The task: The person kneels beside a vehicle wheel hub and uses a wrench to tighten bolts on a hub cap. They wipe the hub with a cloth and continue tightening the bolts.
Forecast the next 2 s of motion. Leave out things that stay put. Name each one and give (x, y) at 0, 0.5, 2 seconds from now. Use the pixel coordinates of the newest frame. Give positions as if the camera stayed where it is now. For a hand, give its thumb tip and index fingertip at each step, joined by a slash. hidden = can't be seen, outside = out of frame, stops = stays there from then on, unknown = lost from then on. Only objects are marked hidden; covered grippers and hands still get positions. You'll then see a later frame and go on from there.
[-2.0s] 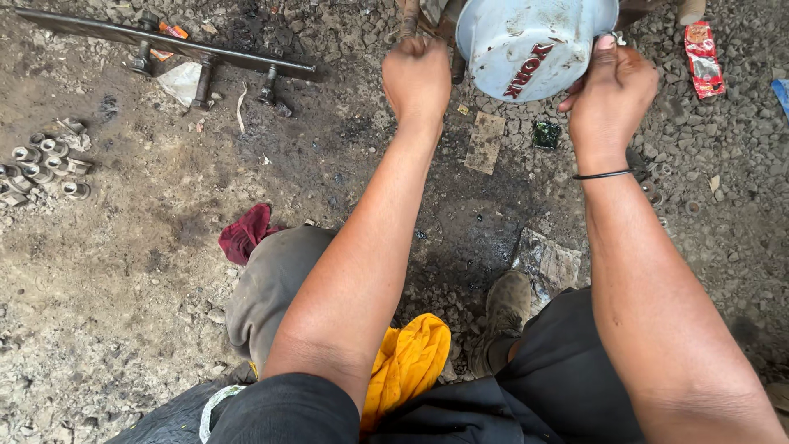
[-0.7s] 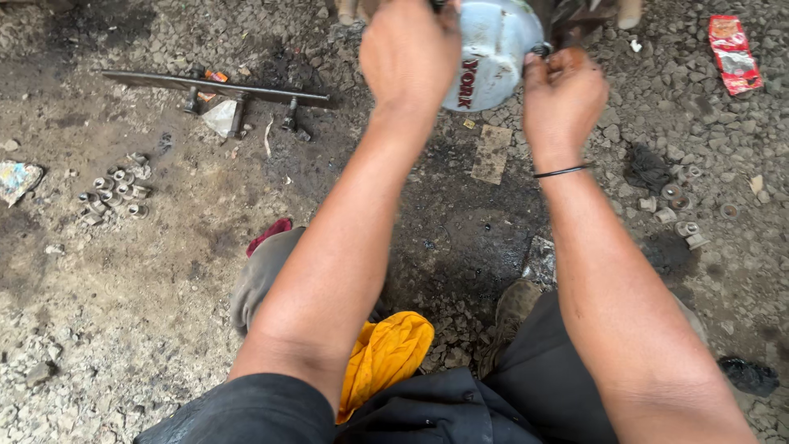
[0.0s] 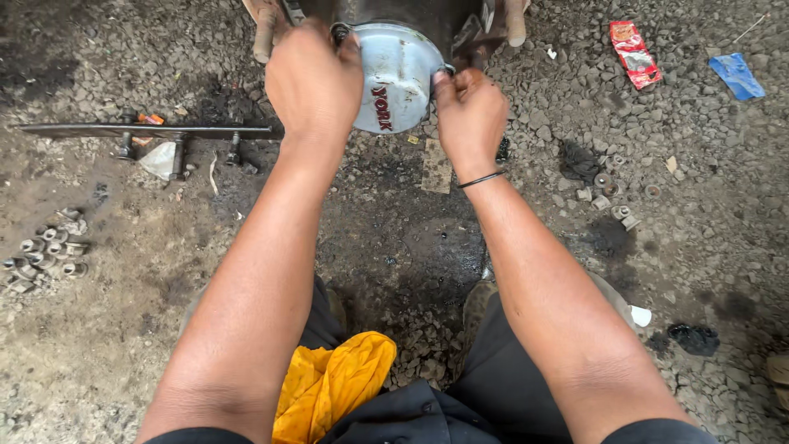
left hand: (345, 40)/(332, 50) (350, 40)/(335, 46) (350, 36)/(349, 42)

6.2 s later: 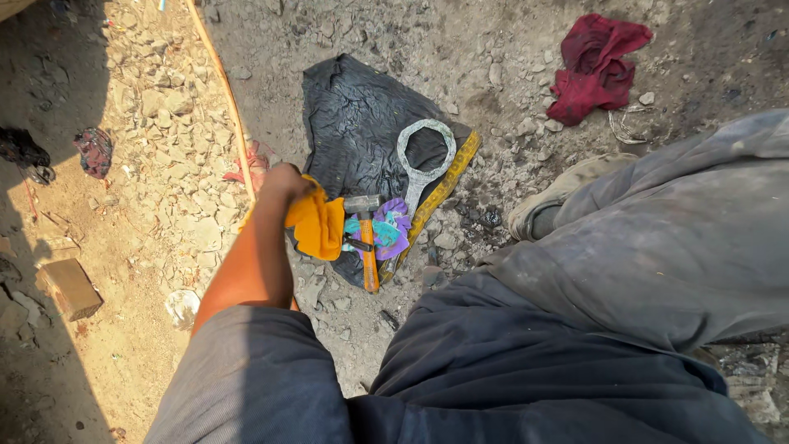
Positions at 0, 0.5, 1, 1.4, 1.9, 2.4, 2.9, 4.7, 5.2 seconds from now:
yellow cloth: (316, 222) (321, 206) (321, 206) hidden hidden hidden hidden hidden hidden
purple and teal cloth: (385, 229) (382, 247) (510, 151) hidden outside outside outside hidden hidden
left hand: (312, 188)/(300, 178) (386, 241)/(383, 233) (470, 76)/(472, 87) unknown

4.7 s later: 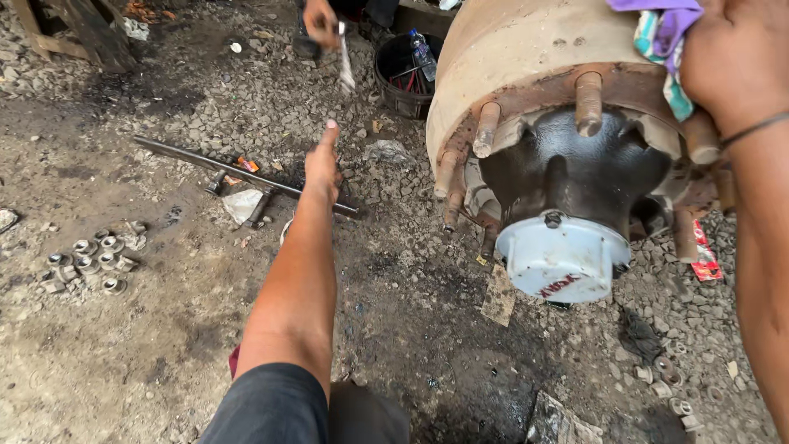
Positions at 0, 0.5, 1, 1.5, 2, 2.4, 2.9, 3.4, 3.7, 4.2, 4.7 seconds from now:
purple and teal cloth: (663, 37) (674, 77) (685, 115) (685, 115) (685, 115) (675, 220) (653, 187) outside (629, 400) (602, 392) (598, 417)
silver ring wrench: hidden (287, 301) (442, 252) (512, 265) (555, 263) (622, 277) (708, 279) (716, 314) (670, 347) (722, 348) (513, 307)
left hand: (326, 102)/(330, 130) (285, 266)/(299, 273) (459, 248)/(483, 255) (544, 272)/(565, 274) (534, 247)/(535, 235) (568, 271)/(601, 217) (594, 173)/(586, 155) (629, 294)/(662, 262) (543, 313)/(552, 283) (520, 336)/(532, 284) (509, 284)/(522, 275)

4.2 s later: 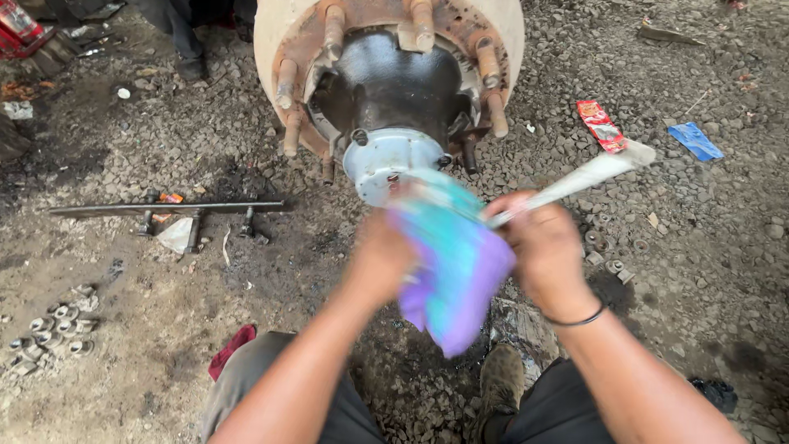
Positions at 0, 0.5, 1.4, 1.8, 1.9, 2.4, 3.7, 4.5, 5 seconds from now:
purple and teal cloth: (450, 259) (434, 275) (361, 246) (376, 232) (365, 222) (443, 266) (502, 327) (422, 187) outside
silver ring wrench: (555, 194) (394, 226) (397, 274) (422, 240) (417, 234) (435, 221) (549, 240) (558, 219) (520, 224)
left hand: (417, 249)/(419, 204) (381, 207)/(393, 197) (280, 188)/(356, 194) (380, 202)/(389, 204) (341, 191)/(358, 188) (442, 248)/(455, 230) (495, 305)/(493, 295) (423, 144)/(437, 148) outside
right hand: (513, 204)/(491, 210) (436, 272)/(423, 258) (423, 293)/(427, 333) (435, 261)/(437, 298) (439, 258)/(441, 297) (454, 250)/(435, 258) (577, 184)/(554, 200) (604, 164)/(585, 174) (537, 171)/(527, 183)

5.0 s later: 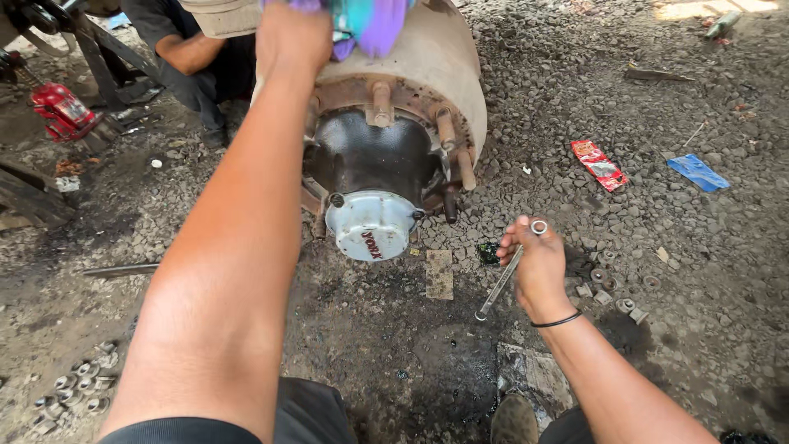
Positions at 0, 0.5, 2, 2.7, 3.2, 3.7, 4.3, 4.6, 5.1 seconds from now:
silver ring wrench: (510, 269) (499, 234) (515, 237) (473, 246) (504, 218) (458, 240) (498, 226) (489, 231) (451, 243)
dark hub cap bolt: (418, 215) (418, 215) (445, 214) (434, 215) (426, 215) (434, 214) (428, 214) (429, 213) (436, 214)
left hand: outside/(303, 7) (367, 87)/(351, 89) (422, 214)/(412, 169) (422, 229)/(406, 170) (408, 220)/(401, 167) (414, 220)/(404, 169) (412, 218)/(404, 168) (416, 217)/(405, 168) (427, 243)/(422, 219)
right hand: (522, 217)/(513, 228) (497, 202)/(487, 211) (527, 235)/(539, 229) (472, 252)/(473, 248) (473, 225)/(474, 224) (453, 248)/(454, 242) (480, 230)/(478, 227) (464, 234)/(471, 224) (444, 224)/(441, 248)

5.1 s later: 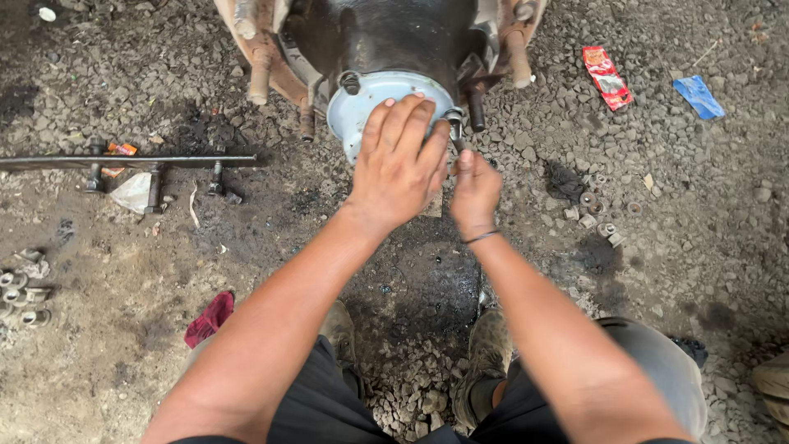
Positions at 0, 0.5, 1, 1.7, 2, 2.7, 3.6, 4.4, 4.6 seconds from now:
silver ring wrench: (464, 154) (531, 139) (558, 84) (475, 160) (552, 120) (475, 151) (559, 89) (532, 137) (534, 139)
left hand: (442, 152)/(441, 120) (448, 137)/(444, 117) (441, 152)/(445, 123) (445, 148)/(441, 107) (445, 142)/(443, 105) (445, 150)/(441, 112) stops
right hand: (460, 130)/(449, 159) (492, 132)/(532, 146) (496, 124)/(530, 67) (471, 134)/(476, 167) (492, 131)/(550, 129) (463, 125)/(483, 150) (495, 124)/(545, 103) (480, 133)/(527, 147) (483, 135)/(530, 149)

